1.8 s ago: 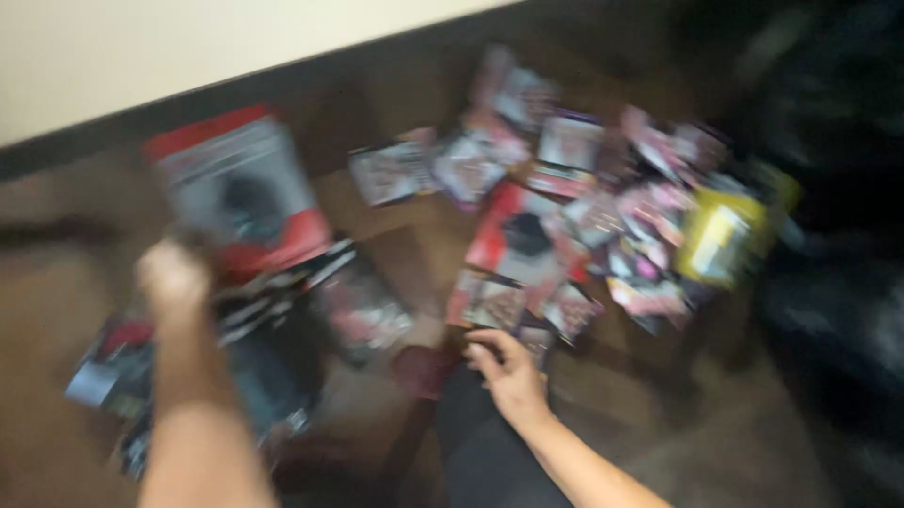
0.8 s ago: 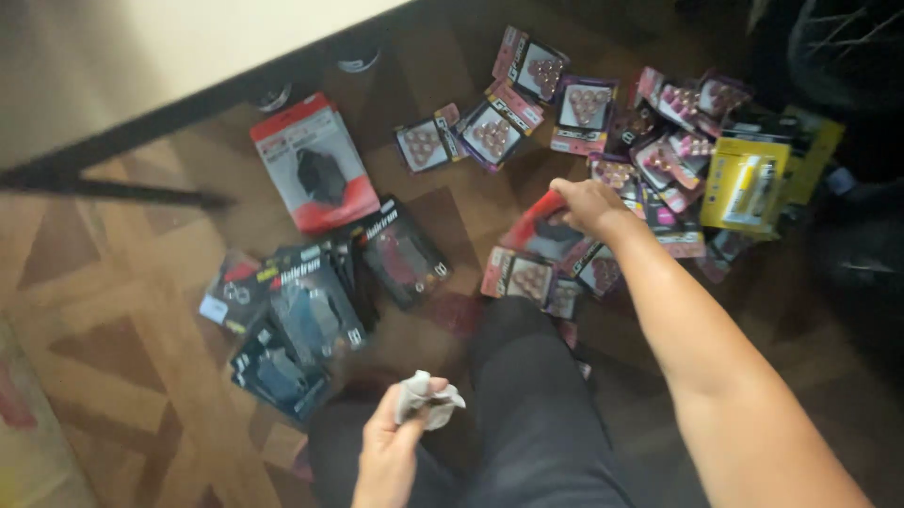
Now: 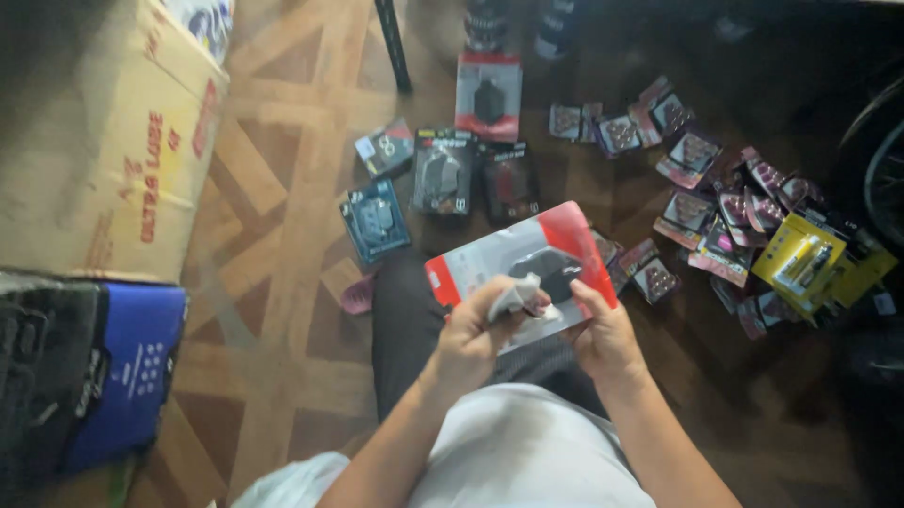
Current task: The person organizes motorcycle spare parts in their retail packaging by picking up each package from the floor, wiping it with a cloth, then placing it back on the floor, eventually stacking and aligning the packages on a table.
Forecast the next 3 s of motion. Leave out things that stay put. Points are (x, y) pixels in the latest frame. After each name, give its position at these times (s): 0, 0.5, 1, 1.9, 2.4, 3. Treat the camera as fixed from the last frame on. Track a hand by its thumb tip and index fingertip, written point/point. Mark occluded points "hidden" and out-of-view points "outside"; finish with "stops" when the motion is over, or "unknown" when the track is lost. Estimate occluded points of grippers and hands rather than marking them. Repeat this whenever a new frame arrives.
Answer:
white wiping cloth: (520, 299) (532, 311) (520, 262) (395, 273) hidden hidden
red and white brake pad package: (523, 275) (498, 274) (482, 322) (488, 276) (484, 279) (495, 271)
left hand: (524, 316)/(536, 299) (509, 341)/(537, 302) (510, 270)/(519, 236) (425, 297)/(428, 281) (427, 281)/(499, 268) (488, 323)/(496, 298)
right hand: (580, 284)/(572, 267) (567, 293)/(559, 278) (539, 316)/(523, 297) (614, 288)/(567, 271) (532, 320)/(532, 303) (569, 307)/(554, 298)

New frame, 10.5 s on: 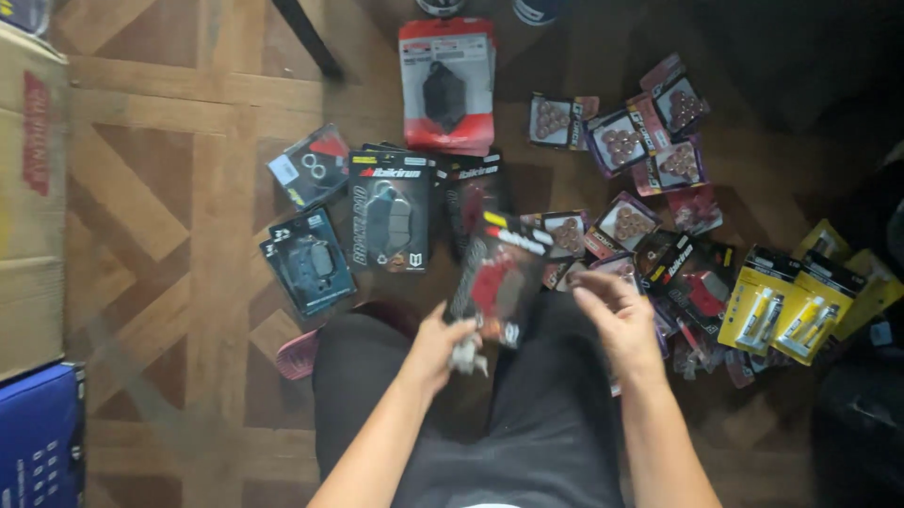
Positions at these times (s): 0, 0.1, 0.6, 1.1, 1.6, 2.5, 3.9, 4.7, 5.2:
white wiping cloth: (466, 354) (469, 327) (447, 261) (465, 288) (451, 296) (534, 363) outside hidden hidden
black package with red brake pads: (501, 279) (493, 256) (484, 200) (485, 201) (475, 196) stops
black package with red brake pads: (691, 279) (691, 279) (691, 279) (691, 279) (691, 279) (619, 357) outside outside (445, 402)
left hand: (476, 326)/(474, 313) (478, 298)/(475, 286) (476, 265)/(458, 265) (468, 254)/(463, 267) (455, 300)/(453, 275) (528, 377)/(540, 350) outside (406, 497)/(413, 472) (412, 383)/(422, 362)
right hand: (577, 293)/(578, 276) (561, 301)/(562, 284) (503, 229)/(523, 204) (497, 227)/(517, 190) (669, 298)/(667, 294) (630, 406)/(620, 358) outside/(509, 490) outside (502, 415)/(501, 371)

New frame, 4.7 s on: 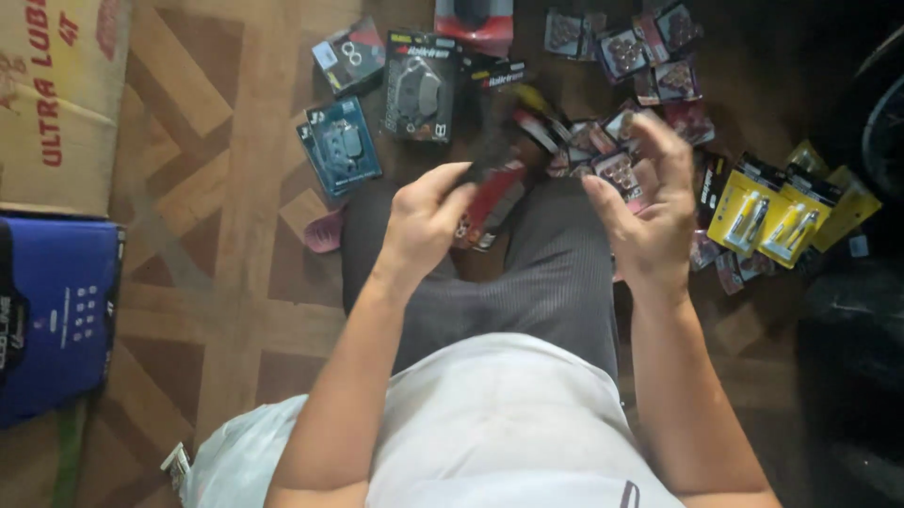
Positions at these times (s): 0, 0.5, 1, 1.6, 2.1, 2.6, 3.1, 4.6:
white wiping cloth: hidden hidden (479, 211) (481, 207) (477, 211) (480, 207) (481, 198) (441, 151)
black package with red brake pads: (501, 176) (484, 214) (506, 113) (493, 110) (491, 100) stops
black package with red brake pads: (706, 186) (706, 186) (706, 186) (706, 186) (706, 186) (648, 156) (689, 160) (530, 146)
left hand: (476, 196)/(483, 178) (455, 207)/(462, 195) (476, 197)/(481, 189) (480, 196)/(481, 191) (477, 200)/(478, 193) (473, 198)/(478, 194) (473, 192)/(478, 182) (443, 173)/(454, 153)
right hand: (577, 182)/(617, 133) (529, 235)/(527, 211) (540, 130)/(540, 118) (527, 127)/(535, 117) (553, 104)/(558, 103) (648, 164)/(654, 114) (663, 153)/(675, 125) (575, 159)/(573, 144)

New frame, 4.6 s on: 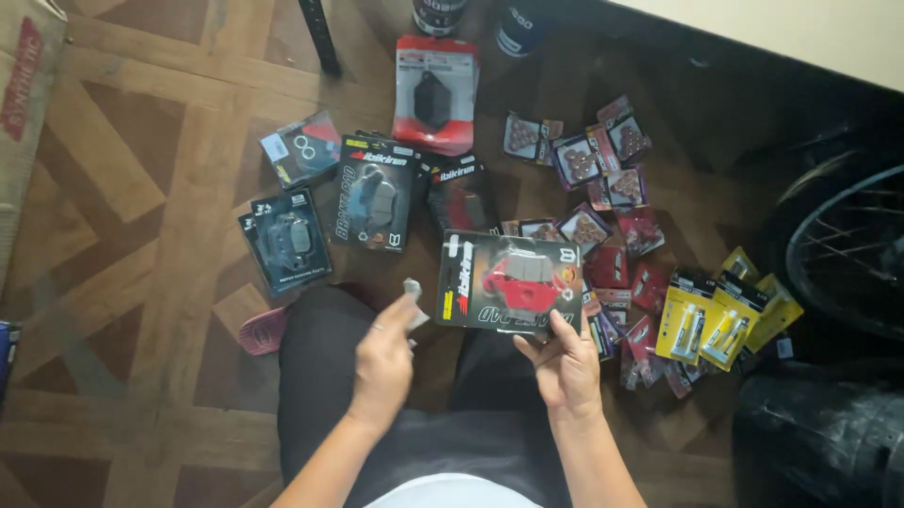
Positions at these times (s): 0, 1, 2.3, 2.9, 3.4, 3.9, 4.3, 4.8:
white wiping cloth: (412, 303) hidden hidden (421, 329) (433, 321) (438, 320) stops
black package with red brake pads: (508, 285) (457, 293) (460, 197) stops
small purple blister pack: (600, 336) (600, 336) (600, 336) (600, 336) (600, 336) (598, 330) (621, 305) (602, 311)
pink pack of copper nuts: (583, 275) (583, 275) (583, 275) (583, 275) (583, 275) (583, 275) (581, 269) (583, 242)
left hand: (414, 330)/(426, 305) (455, 336)/(468, 327) (449, 250)/(433, 231) (423, 324)/(423, 310) (432, 319)/(432, 308) (438, 316)/(438, 305) stops
right hand: (557, 314)/(555, 293) (506, 324)/(498, 314) (484, 236)/(496, 227) (621, 308)/(630, 304) (612, 345)/(651, 340) (598, 324)/(612, 336) (597, 316)/(618, 311) (594, 321)/(608, 309)

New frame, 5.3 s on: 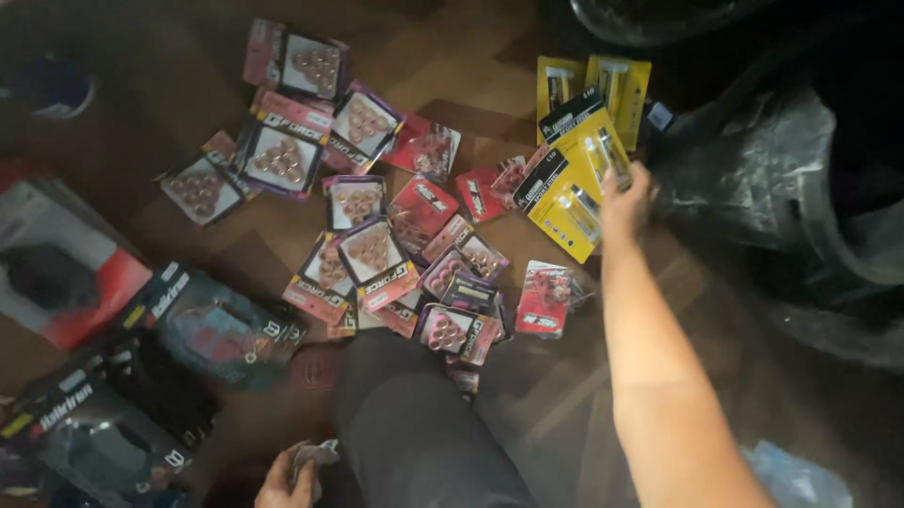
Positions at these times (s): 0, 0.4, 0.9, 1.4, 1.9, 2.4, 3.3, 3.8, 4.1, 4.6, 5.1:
white wiping cloth: (314, 459) (371, 349) (376, 356) (381, 364) (387, 373) outside outside outside outside outside outside
yellow epoxy package: (593, 144) (566, 141) (543, 254) (544, 259) (544, 259) (526, 286) outside outside outside outside outside
left hand: (309, 459)/(302, 442) (360, 356)/(363, 335) (477, 294)/(496, 259) (466, 312)/(480, 275) (366, 382)/(368, 357) outside/(287, 506) outside outside outside outside outside
right hand: (608, 173)/(636, 164) (581, 150)/(620, 137) (514, 230)/(523, 212) (588, 157)/(621, 162) (542, 200)/(563, 184) (519, 289)/(538, 262) outside outside outside outside outside

